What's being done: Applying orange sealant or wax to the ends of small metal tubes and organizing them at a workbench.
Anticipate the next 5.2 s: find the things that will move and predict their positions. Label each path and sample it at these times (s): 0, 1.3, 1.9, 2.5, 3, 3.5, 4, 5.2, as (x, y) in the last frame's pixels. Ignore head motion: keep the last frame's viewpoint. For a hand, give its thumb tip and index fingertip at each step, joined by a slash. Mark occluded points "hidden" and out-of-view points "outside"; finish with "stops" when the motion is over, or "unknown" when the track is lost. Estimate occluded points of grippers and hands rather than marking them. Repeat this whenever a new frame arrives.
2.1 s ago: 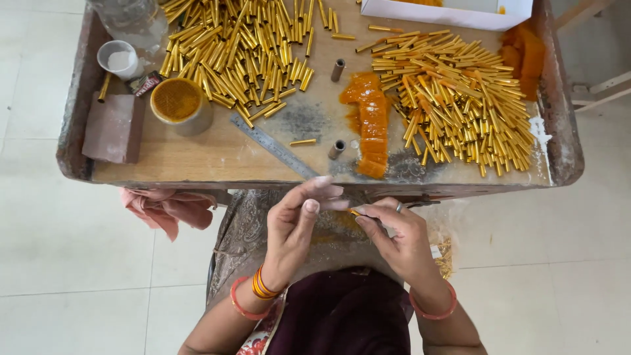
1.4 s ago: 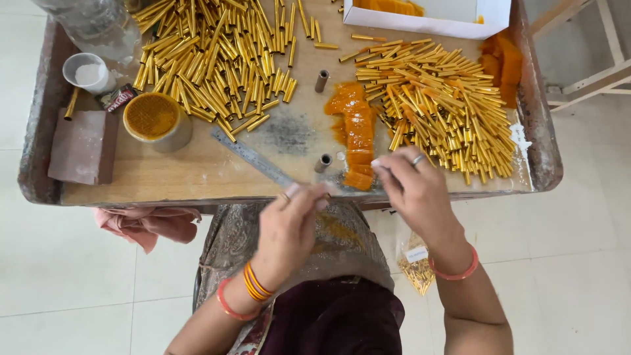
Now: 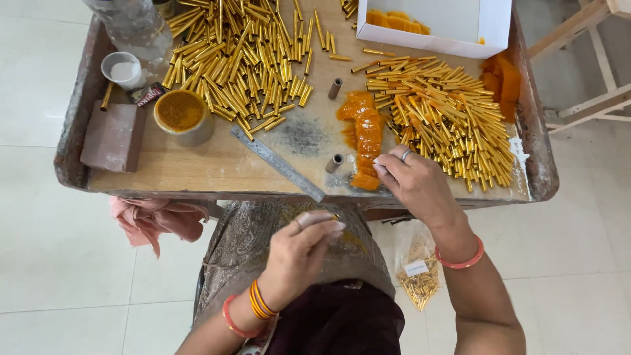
gold metal tube: (334, 217) (331, 227) (338, 229) (349, 202) (368, 213) (365, 228) (343, 234) (342, 246)
left hand: (334, 234)/(338, 225) (326, 230)/(325, 218) (327, 232)/(331, 224) (328, 231)/(322, 212) (347, 238)/(338, 214) (350, 241)/(348, 231) (342, 239)/(348, 232) (344, 245)/(352, 240)
right hand: (378, 168)/(381, 160) (364, 229)/(365, 223) (351, 229)/(354, 224) (344, 205)/(352, 194) (374, 210)/(375, 202) (380, 231)/(384, 224) (354, 229)/(355, 224) (381, 205)/(380, 209)

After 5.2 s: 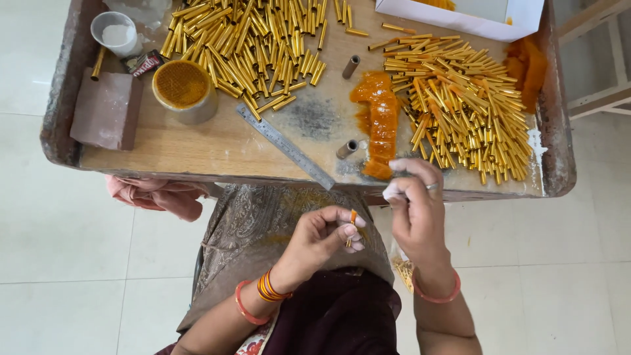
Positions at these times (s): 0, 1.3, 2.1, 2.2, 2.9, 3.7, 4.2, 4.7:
gold metal tube: (351, 230) (379, 182) (376, 141) (374, 139) hidden hidden hidden hidden
gold metal tube: hidden hidden hidden hidden hidden hidden (341, 136) (327, 137)
left hand: (354, 228)/(362, 224) (350, 219)/(344, 197) (333, 187)/(325, 165) (335, 180)/(328, 156) (321, 64)/(320, 57) (339, 99)/(338, 94) (335, 153)/(336, 144) (344, 216)/(363, 223)
right hand: (396, 189)/(395, 193) (376, 182)/(383, 176) (376, 142)/(387, 133) (373, 142)/(383, 131) (359, 165)/(373, 151) (367, 155)/(381, 139) (361, 163)/(375, 147) (349, 167)/(364, 141)

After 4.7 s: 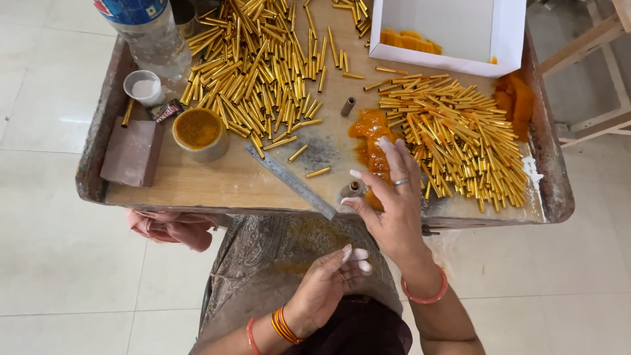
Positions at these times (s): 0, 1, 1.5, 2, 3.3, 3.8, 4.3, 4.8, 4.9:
gold metal tube: hidden (393, 248) (370, 251) (358, 249) (347, 230) (343, 228) (340, 226) (345, 226) (347, 237)
left hand: (344, 249)/(364, 255) (374, 262)/(365, 239) (363, 262)/(362, 239) (342, 248)/(338, 232) (326, 231)/(307, 205) (325, 232)/(307, 210) (326, 232)/(305, 209) (319, 233)/(303, 209) (321, 238)/(309, 213)
right hand: (345, 202)/(358, 179) (408, 247)/(405, 239) (396, 251)/(399, 246) (364, 261)/(367, 244) (355, 240)/(355, 226) (349, 240)/(347, 225) (347, 240)/(346, 226) (350, 238)/(350, 225) (354, 248)/(355, 233)

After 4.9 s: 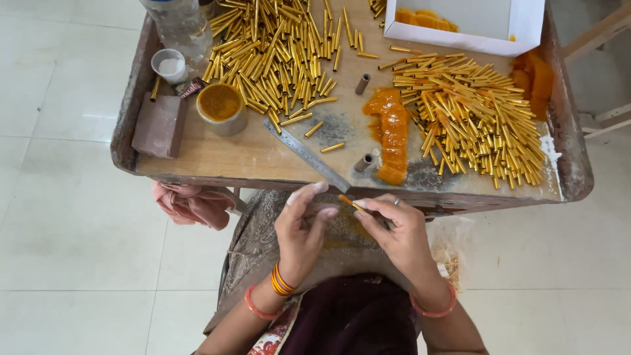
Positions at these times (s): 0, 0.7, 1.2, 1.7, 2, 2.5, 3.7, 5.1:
gold metal tube: (353, 205) (377, 217) hidden hidden hidden hidden hidden hidden
gold metal tube: (332, 148) (332, 148) (345, 140) (396, 209) (399, 204) (393, 224) (369, 231) (360, 208)
left hand: (328, 206)/(317, 180) (349, 195)/(355, 191) (343, 142)/(342, 134) (389, 214)/(390, 181) (394, 209)/(395, 176) (387, 234)/(393, 213) (365, 214)/(375, 217) (355, 213)/(351, 206)
right hand: (360, 215)/(362, 201) (380, 230)/(382, 215) (436, 157)/(441, 149) (408, 161)/(408, 152) (407, 161)/(410, 153) (407, 160)/(410, 152) (376, 220)/(380, 215) (366, 216)/(369, 198)

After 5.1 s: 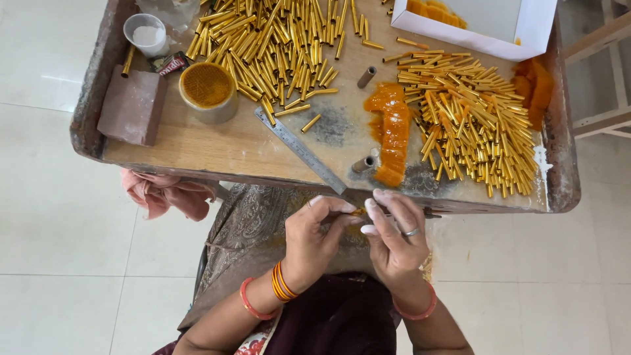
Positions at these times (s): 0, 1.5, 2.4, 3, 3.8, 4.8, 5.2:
gold metal tube: (357, 211) (391, 215) (347, 214) (368, 218) (366, 228) (363, 220) (359, 222)
left hand: (350, 215)/(347, 208) (376, 225)/(370, 223) (347, 218)/(352, 209) (366, 225)/(372, 218) (368, 229)/(375, 217) (362, 227)/(369, 217) (357, 225)/(360, 216)
right hand: (363, 220)/(369, 203) (399, 211)/(397, 208) (386, 172)/(398, 167) (378, 215)/(377, 211) (391, 210)/(388, 211) (370, 211)/(373, 207) (373, 231)/(378, 214)

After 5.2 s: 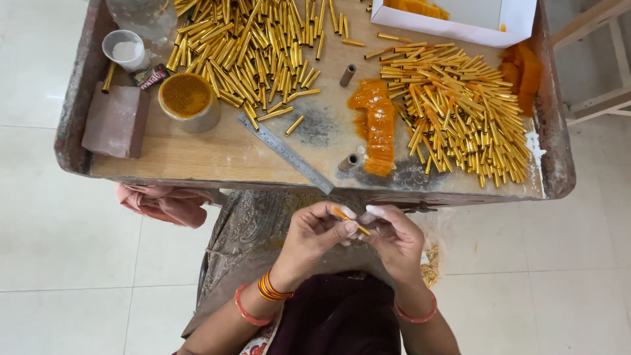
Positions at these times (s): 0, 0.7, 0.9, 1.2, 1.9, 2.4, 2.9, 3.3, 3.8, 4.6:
gold metal tube: (353, 223) (385, 198) (381, 181) (376, 174) (364, 156) (367, 157) hidden hidden hidden hidden
gold metal tube: (295, 124) (295, 124) (295, 124) (295, 124) (295, 124) (295, 124) (298, 136) (301, 144) (314, 145) (314, 145)
left hand: (351, 226)/(353, 217) (357, 227)/(355, 197) (354, 224)/(356, 197) (317, 289)/(341, 273) (164, 284)/(260, 275) (300, 173)/(294, 162) (303, 131)/(307, 112) (311, 146)/(311, 126) (324, 200)/(326, 196) (348, 236)/(368, 245)
right hand: (367, 231)/(372, 213) (397, 199)/(400, 190) (374, 180)/(384, 172) (372, 180)/(381, 173) (360, 161)/(375, 140) (353, 161)/(369, 148) (347, 166)/(362, 148) (346, 169)/(362, 153) (345, 166)/(360, 150) (349, 169)/(359, 152)

